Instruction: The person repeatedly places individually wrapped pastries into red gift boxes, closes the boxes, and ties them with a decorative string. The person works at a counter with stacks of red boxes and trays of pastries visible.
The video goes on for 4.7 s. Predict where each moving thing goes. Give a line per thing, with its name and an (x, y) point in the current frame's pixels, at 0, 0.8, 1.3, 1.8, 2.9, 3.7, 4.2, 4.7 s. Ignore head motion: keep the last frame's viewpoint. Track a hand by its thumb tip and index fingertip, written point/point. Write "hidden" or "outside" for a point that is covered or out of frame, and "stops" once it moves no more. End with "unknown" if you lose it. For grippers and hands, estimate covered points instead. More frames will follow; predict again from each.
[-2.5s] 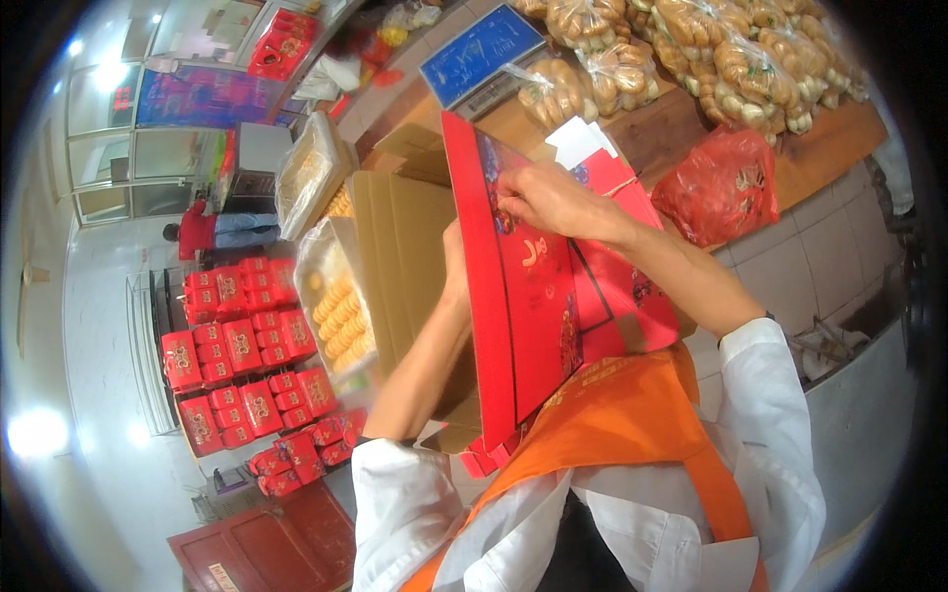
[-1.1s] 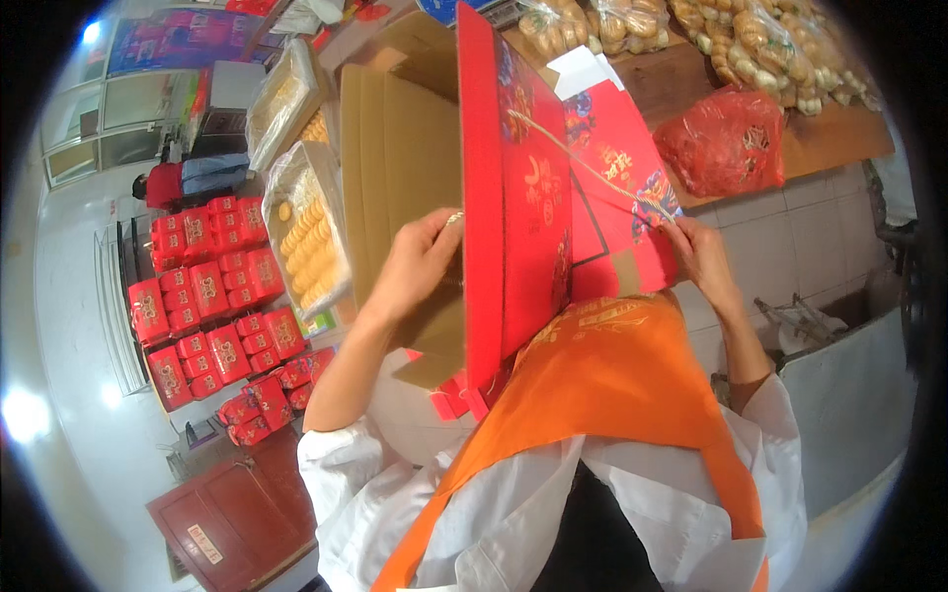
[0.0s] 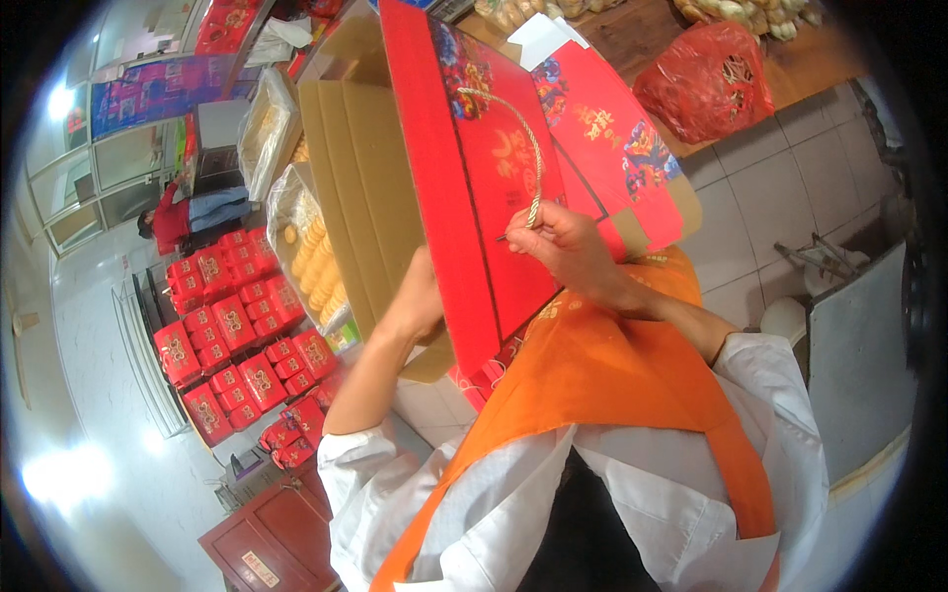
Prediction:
red gift box: (437, 192) (413, 204) (423, 197) (429, 200) (379, 205) (398, 213) (401, 201) (393, 227)
gold rope handle: (526, 136) (479, 142) (484, 134) (499, 115) (355, 208) stops
gold rope handle: hidden hidden hidden hidden (511, 128) (530, 127) (539, 127) (420, 131)
left hand: (478, 261)/(482, 245) (440, 261)/(441, 242) (486, 254)/(484, 231) (513, 250)/(507, 224) (482, 195)/(451, 167) (327, 263)/(348, 252) (374, 142)/(390, 136) (329, 257)/(334, 209)
right hand: (513, 232)/(513, 233) (466, 232)/(480, 225) (502, 222)/(492, 216) (506, 207)/(526, 207) (524, 70)/(491, 87) (719, 31)/(702, 15) (519, 108)/(503, 101) (425, 130)/(422, 123)

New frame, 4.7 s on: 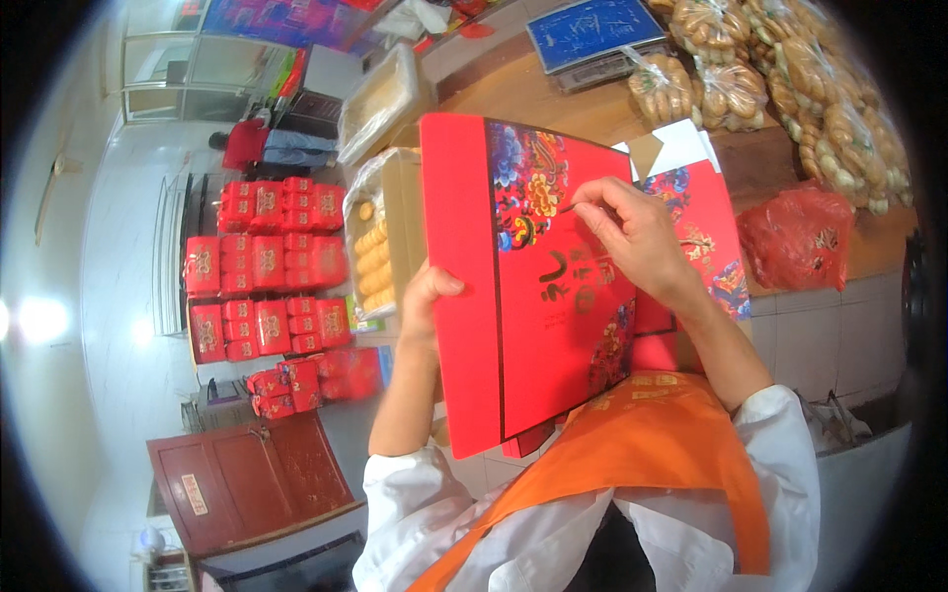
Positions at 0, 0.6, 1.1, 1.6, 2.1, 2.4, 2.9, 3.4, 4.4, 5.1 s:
red gift box: (511, 274) (514, 280) (514, 296) (529, 274) (522, 272) (517, 280) (512, 283) (509, 282) (523, 269) (574, 256)
gold rope handle: (581, 207) (611, 248) (568, 266) (595, 252) (614, 242) (626, 251) (586, 247) (588, 255) (596, 258) (636, 267)
left hand: (451, 281)/(465, 234) (442, 297)/(455, 249) (516, 265)/(530, 224) (557, 212)/(562, 206) (530, 256)/(528, 242) (533, 335)/(536, 317) (537, 343)/(544, 320) (543, 350)/(547, 330) (545, 355)/(554, 342) (527, 388)/(531, 343)
right hand: (586, 209)/(584, 200) (523, 230)/(526, 220) (548, 213)/(553, 207) (570, 194)/(573, 186) (689, 294)/(689, 287) (690, 326)/(688, 318) (583, 316)/(576, 306) (573, 329)/(573, 323) (584, 342)/(585, 339) (691, 87)/(699, 81)

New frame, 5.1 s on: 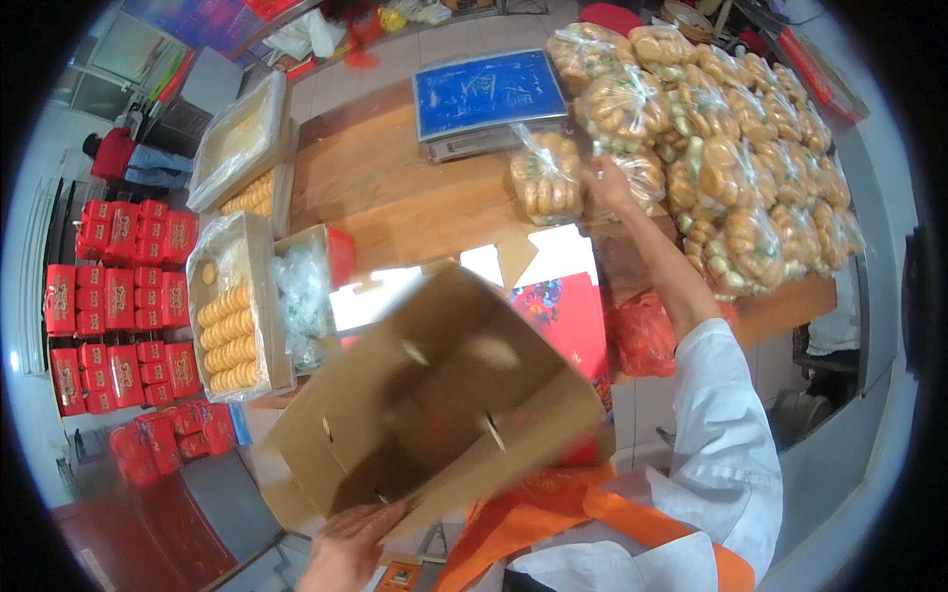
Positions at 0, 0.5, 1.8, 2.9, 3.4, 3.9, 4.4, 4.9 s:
red gift box: (430, 407) (443, 423) (441, 404) (423, 399) (404, 420) (404, 414) (422, 421) (419, 408)
bag of golden pastries: (545, 178) (557, 172) (491, 383) (491, 383) (491, 383) (491, 383) (491, 383) hidden
bag of pale round pastries: hidden hidden (530, 196) (658, 21) (359, 421) (379, 418) stops
left hand: (398, 545)/(395, 508) (367, 511)/(380, 485) (397, 504)/(366, 491) (415, 501)/(382, 495) (402, 517)/(382, 513) (337, 489)/(268, 455) (342, 461)/(325, 424) (323, 433)/(293, 414)
right hand: (580, 172)/(590, 164) (569, 150)/(575, 155) (569, 99)/(564, 97) outside (379, 421)/(366, 414) (695, 380)/(713, 278) (571, 425)/(543, 363) (574, 347)/(587, 263)

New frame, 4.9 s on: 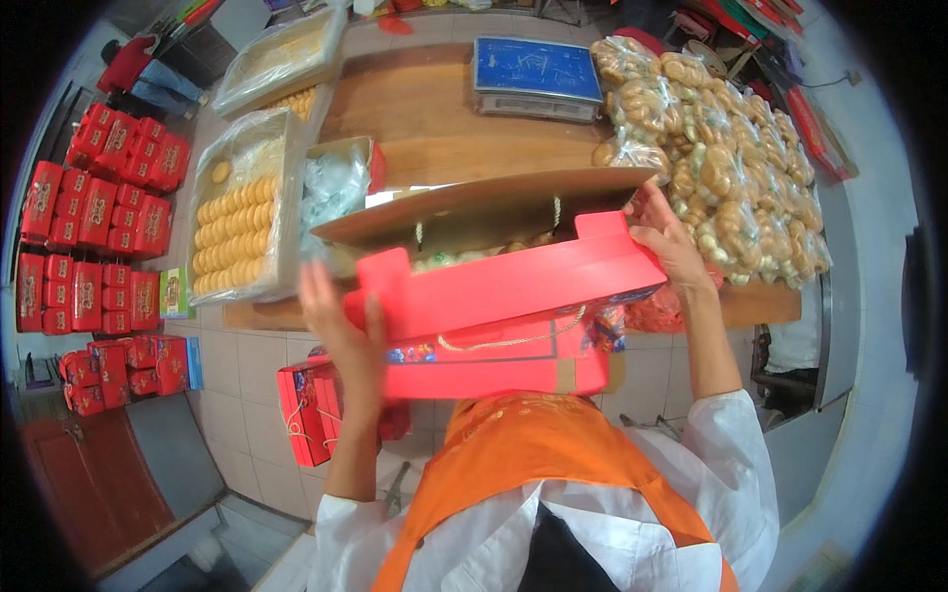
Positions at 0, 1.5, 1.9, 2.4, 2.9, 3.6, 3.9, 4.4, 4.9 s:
red gift box: (496, 266) (501, 272) (492, 269) (483, 279) (479, 283) (490, 282) (494, 277) (485, 287) (490, 287)
left hand: (378, 291)/(350, 264) (602, 290)/(538, 278) (475, 233)/(469, 201) (384, 311)/(352, 250) (390, 339)/(358, 263) (443, 248)/(408, 240) (447, 281)/(410, 241) (439, 338)/(422, 247) (444, 350)/(431, 265)
right hand: (632, 229)/(635, 181) (632, 213)/(628, 188) (551, 282)/(563, 239) (478, 335)/(487, 274) (463, 331)/(489, 271) (576, 221)/(577, 184) (580, 241)/(576, 183) (584, 273)/(557, 204) (593, 260)/(567, 190)

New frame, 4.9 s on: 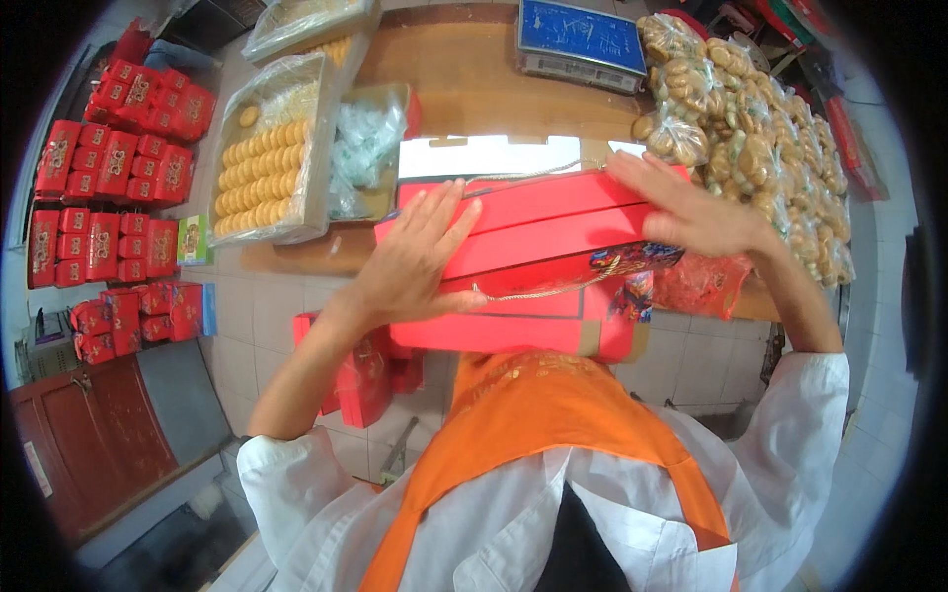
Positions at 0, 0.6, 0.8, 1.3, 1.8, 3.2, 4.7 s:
red gift box: (533, 234) (542, 225) (522, 240) (423, 382) (278, 438) (285, 422) (285, 422)
gold rope handle: (526, 176) (507, 198) (497, 210) (468, 245) (329, 378) hidden hidden
gold rope handle: (541, 293) (541, 293) (523, 312) (407, 434) (236, 443) (285, 444) (285, 444)
red gift box: (518, 326) (518, 326) (518, 326) (518, 326) (518, 326) (524, 251) (530, 240)
left hand: (479, 294)/(476, 205) (486, 195)/(460, 155) (640, 237)/(626, 178) (467, 355)/(415, 354) (245, 450)/(254, 444) (330, 329)/(321, 325) (404, 255)/(397, 254)
right hand: (640, 219)/(619, 148) (654, 265)/(632, 254) (657, 258)/(618, 245) (506, 503)/(344, 297) (253, 456)/(260, 437) (631, 226)/(647, 212) (668, 230)/(673, 221)

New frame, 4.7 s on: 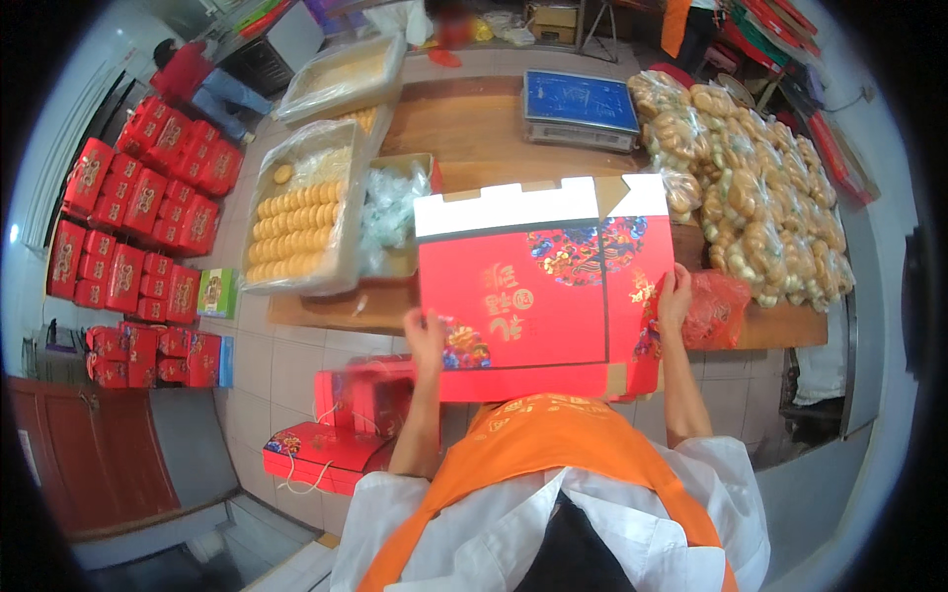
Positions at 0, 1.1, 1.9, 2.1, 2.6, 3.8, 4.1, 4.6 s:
red gift box: (544, 293) (554, 256) (523, 246) (523, 245) (492, 256) (477, 277) (558, 264) (487, 293)
left hand: (429, 310)/(422, 310) (385, 315)/(384, 307) (492, 281)/(444, 238) (554, 244)/(503, 254) (508, 261)/(485, 275) (374, 306)/(316, 242) (354, 310)/(355, 296) (394, 316)/(397, 242)
right hand: (668, 270)/(672, 261) (765, 168)/(765, 158) (681, 236)/(661, 152) (693, 218)/(665, 144) (619, 253)/(604, 228) (608, 264)/(600, 235) (601, 266)/(602, 236) (574, 272)/(545, 208)

